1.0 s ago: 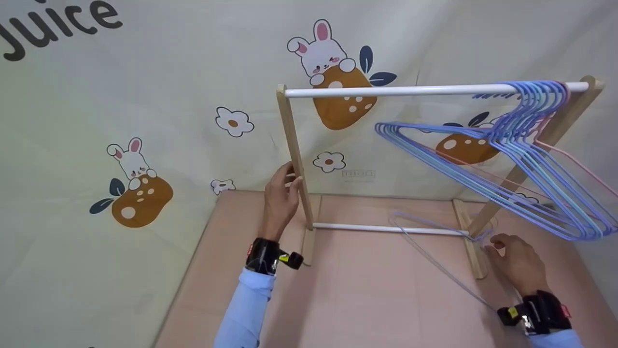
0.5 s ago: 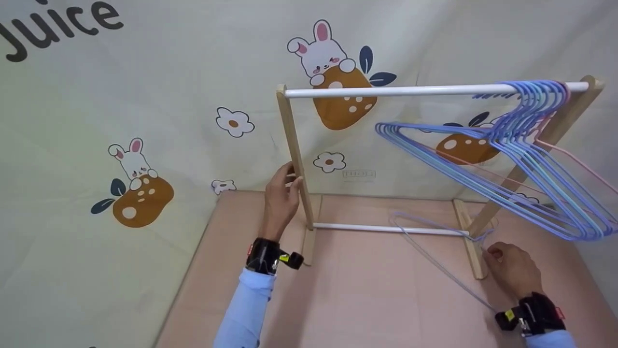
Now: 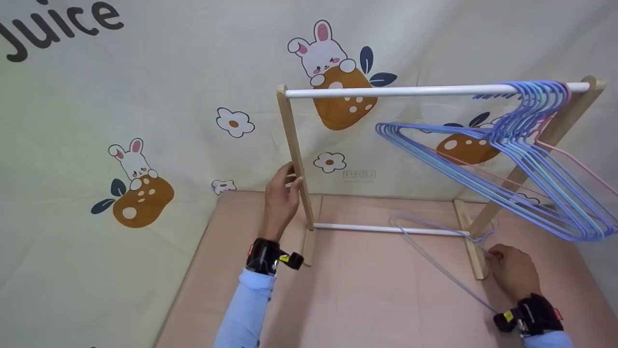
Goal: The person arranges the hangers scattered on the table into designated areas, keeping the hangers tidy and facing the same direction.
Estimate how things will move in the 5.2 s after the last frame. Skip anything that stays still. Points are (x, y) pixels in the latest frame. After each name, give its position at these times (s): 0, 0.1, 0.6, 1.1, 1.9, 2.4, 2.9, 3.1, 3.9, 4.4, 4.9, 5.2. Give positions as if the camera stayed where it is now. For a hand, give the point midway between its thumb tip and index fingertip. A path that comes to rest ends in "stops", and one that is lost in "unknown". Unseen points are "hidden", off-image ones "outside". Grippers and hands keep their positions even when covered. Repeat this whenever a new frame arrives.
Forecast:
light blue wire hanger: (461, 257) (461, 257) (465, 258) (473, 260) (494, 260) (492, 261) (483, 263) (477, 260) (460, 247) (466, 224) (478, 199) (491, 183)
right hand: (484, 258) (485, 258) (489, 257) (497, 256) (520, 256) (517, 258) (505, 261) (496, 261) (469, 244) (478, 224) (498, 199) (515, 182)

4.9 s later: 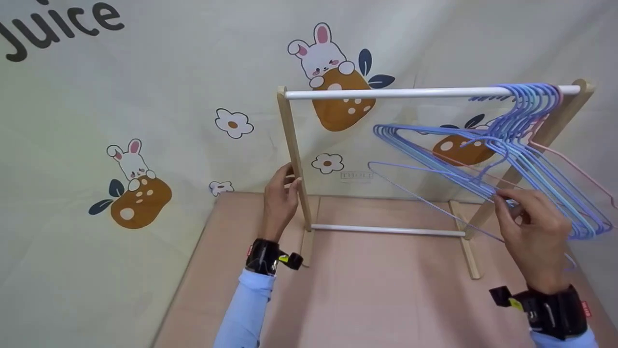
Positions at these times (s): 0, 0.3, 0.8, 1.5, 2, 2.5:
light blue wire hanger: (474, 198) (487, 182) (502, 164) (498, 157) (483, 171) hidden
right hand: (494, 198) (510, 181) (525, 162) (520, 148) (498, 159) unknown

